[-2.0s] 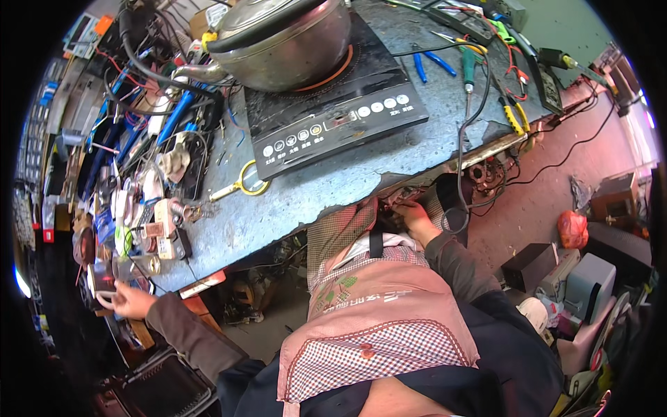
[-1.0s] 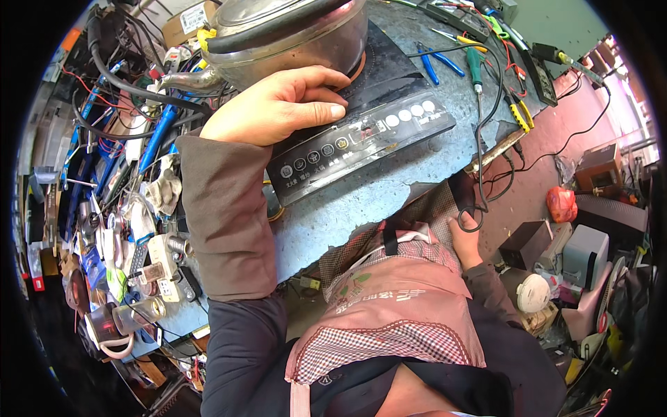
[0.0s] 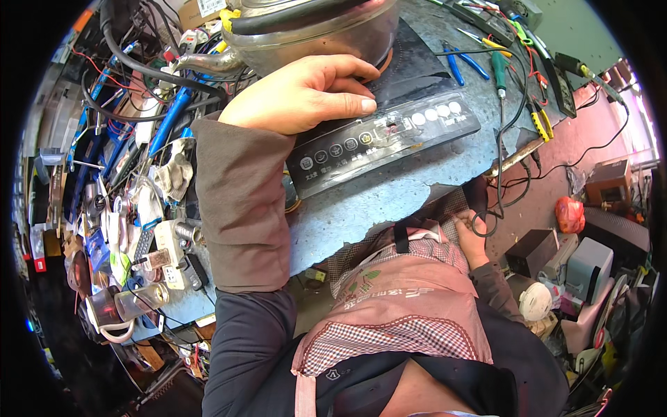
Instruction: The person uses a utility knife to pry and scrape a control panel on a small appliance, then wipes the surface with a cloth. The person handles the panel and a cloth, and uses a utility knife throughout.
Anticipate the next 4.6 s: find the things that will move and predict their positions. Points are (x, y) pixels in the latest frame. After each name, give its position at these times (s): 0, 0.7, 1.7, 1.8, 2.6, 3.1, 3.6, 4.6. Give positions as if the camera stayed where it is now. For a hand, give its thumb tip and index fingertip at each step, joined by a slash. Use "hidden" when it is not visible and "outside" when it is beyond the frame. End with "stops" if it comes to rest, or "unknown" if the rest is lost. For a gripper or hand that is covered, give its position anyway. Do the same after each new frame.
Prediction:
left hand: (368, 107)/(380, 79) (366, 107)/(378, 79) (365, 108)/(375, 82) (363, 110)/(375, 83) (355, 111)/(365, 80) (359, 111)/(368, 80) (355, 112)/(364, 80) (358, 106)/(358, 70)
right hand: (456, 220)/(457, 219) (455, 219)/(457, 219) (455, 220)/(456, 219) (453, 221)/(455, 220) (449, 220)/(453, 220) (451, 220)/(455, 220) (448, 222)/(452, 221) (537, 132)/(533, 127)

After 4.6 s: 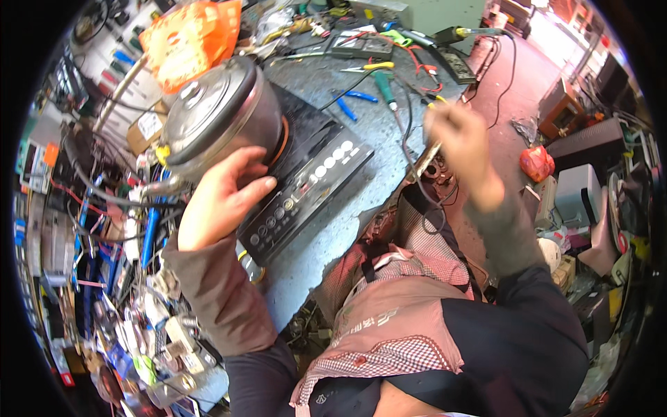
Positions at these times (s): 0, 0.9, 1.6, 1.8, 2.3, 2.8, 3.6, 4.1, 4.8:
orange and black utility knife: hidden hidden (402, 183) (390, 194) (407, 221) (387, 242) (366, 243) (366, 240) (377, 238)
left hand: (270, 183)/(264, 154) (321, 192)/(320, 167) (391, 213)/(385, 194) (400, 207)/(390, 214) (354, 199)/(338, 180) (317, 197)/(307, 186) (322, 192)/(311, 194) (323, 192)/(313, 182) (319, 194)/(317, 199)
right hand: (430, 121)/(425, 119) (444, 56)/(447, 54) (428, 128)/(425, 115) (410, 147)/(402, 137) (401, 194)/(384, 191) (367, 213)/(352, 214) (354, 216)/(343, 208) (353, 220)/(343, 198) (360, 208)/(347, 197)

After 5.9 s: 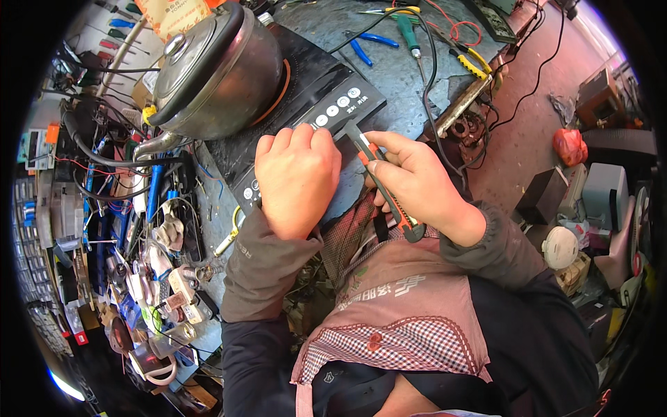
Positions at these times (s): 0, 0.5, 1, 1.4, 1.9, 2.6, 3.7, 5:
orange and black utility knife: (386, 188) (393, 187) (400, 183) (408, 180) (405, 177) (414, 167) (421, 160) hidden
left hand: (328, 144)/(322, 146) (338, 129)/(329, 131) (341, 128)/(333, 136) (339, 130)/(329, 137) (337, 126)/(331, 133) (335, 127)/(332, 132) (361, 118)/(344, 104) (355, 110)/(347, 108)
right hand: (371, 166)/(357, 142) (376, 162)/(358, 146) (383, 155)/(368, 137) (391, 144)/(373, 141) (384, 153)/(366, 135) (396, 144)/(376, 127) (397, 133)/(378, 126) (361, 84)/(376, 84)

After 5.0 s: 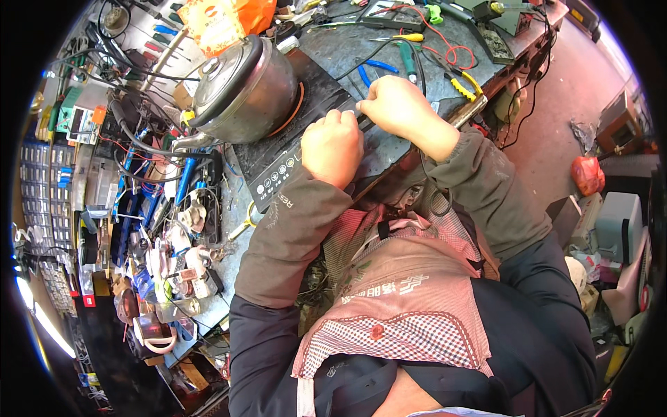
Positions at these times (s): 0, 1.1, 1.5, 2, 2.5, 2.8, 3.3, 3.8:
black control panel overlay strip: (290, 167) (286, 170) (285, 171) (289, 167) (318, 140) (280, 153) (243, 172) (213, 193)
left hand: (355, 129)/(347, 127) (364, 115)/(357, 112) (362, 115)/(350, 113) (343, 114)/(335, 123) (306, 123)/(306, 130) (245, 126)/(250, 135) (186, 179)/(194, 184) (146, 213)/(154, 215)
right hand: (360, 106)/(376, 107) (366, 105)/(368, 104) (363, 108)/(353, 101) (360, 110)/(353, 102) (361, 110)/(354, 100) (364, 111)/(356, 100) (369, 104)/(361, 95) (371, 108)/(364, 96)

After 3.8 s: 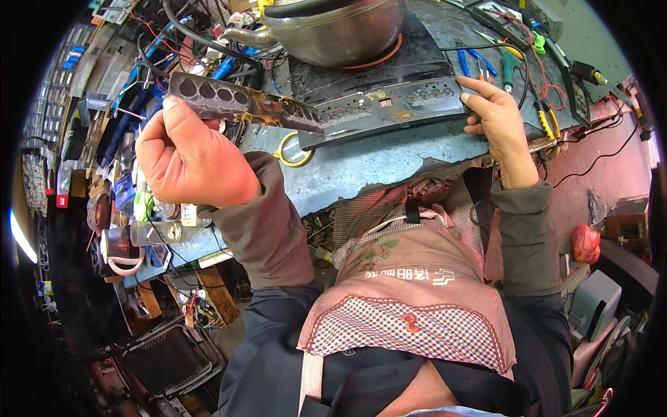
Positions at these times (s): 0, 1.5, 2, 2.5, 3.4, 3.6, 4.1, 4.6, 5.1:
orange and black utility knife: (487, 77) (487, 77) (487, 77) (487, 77) (553, 152) (524, 157) (469, 195) (408, 222) (399, 222)
black control panel overlay strip: (258, 107) (341, 176) (371, 164) (379, 164) (379, 164) (379, 166) (385, 157) (390, 158) (395, 160)
left hand: (163, 104)/(172, 111) (263, 186)/(265, 191) (316, 192)/(306, 190) (271, 190)/(265, 178) (299, 194)/(293, 178) (311, 195)/(306, 181) (329, 194)/(328, 184) (334, 197)/(336, 186) (338, 199)/(340, 189)
right hand: (463, 95)/(456, 80) (410, 179)/(410, 154) (447, 139)/(445, 127) (512, 112)/(504, 100) (560, 159)/(548, 113) (551, 196)/(536, 134) (433, 195)/(442, 171) (367, 203)/(366, 189) (371, 195)/(370, 184)

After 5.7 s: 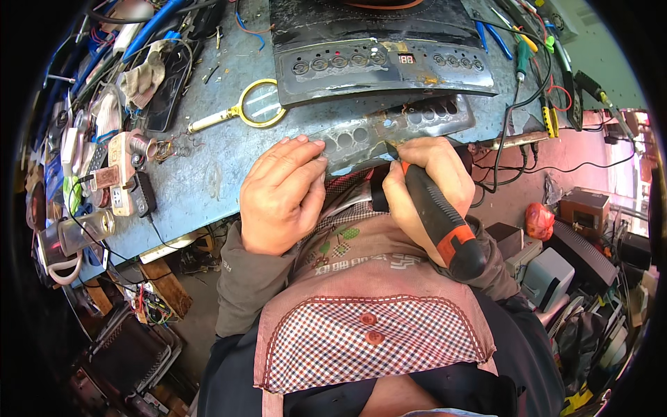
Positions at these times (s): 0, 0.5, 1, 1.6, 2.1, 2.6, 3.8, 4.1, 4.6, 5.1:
orange and black utility knife: (438, 216) (462, 222) (358, 238) (365, 222) (412, 231) (501, 191) (490, 215) (490, 210) (488, 185) (491, 188)
black control panel overlay strip: (384, 127) (383, 128) (378, 128) (376, 127) (375, 128) (372, 126) (393, 105) (395, 105) (382, 109) (386, 113)
left hand: (314, 174)/(322, 159) (315, 173)/(321, 161) (313, 173)/(320, 160) (311, 174)/(318, 163) (308, 173)/(314, 161) (305, 173)/(312, 161) (397, 132)/(396, 114) (396, 127)/(397, 124) (390, 142)/(393, 137) (395, 142)/(400, 128)
right hand: (400, 165)/(405, 153) (429, 160)/(441, 152) (366, 200)/(361, 178) (379, 184)/(379, 167) (417, 182)/(421, 163) (452, 161)/(466, 150) (450, 175)/(469, 167) (450, 172)/(467, 163) (444, 154)/(454, 144) (448, 156)/(460, 145)

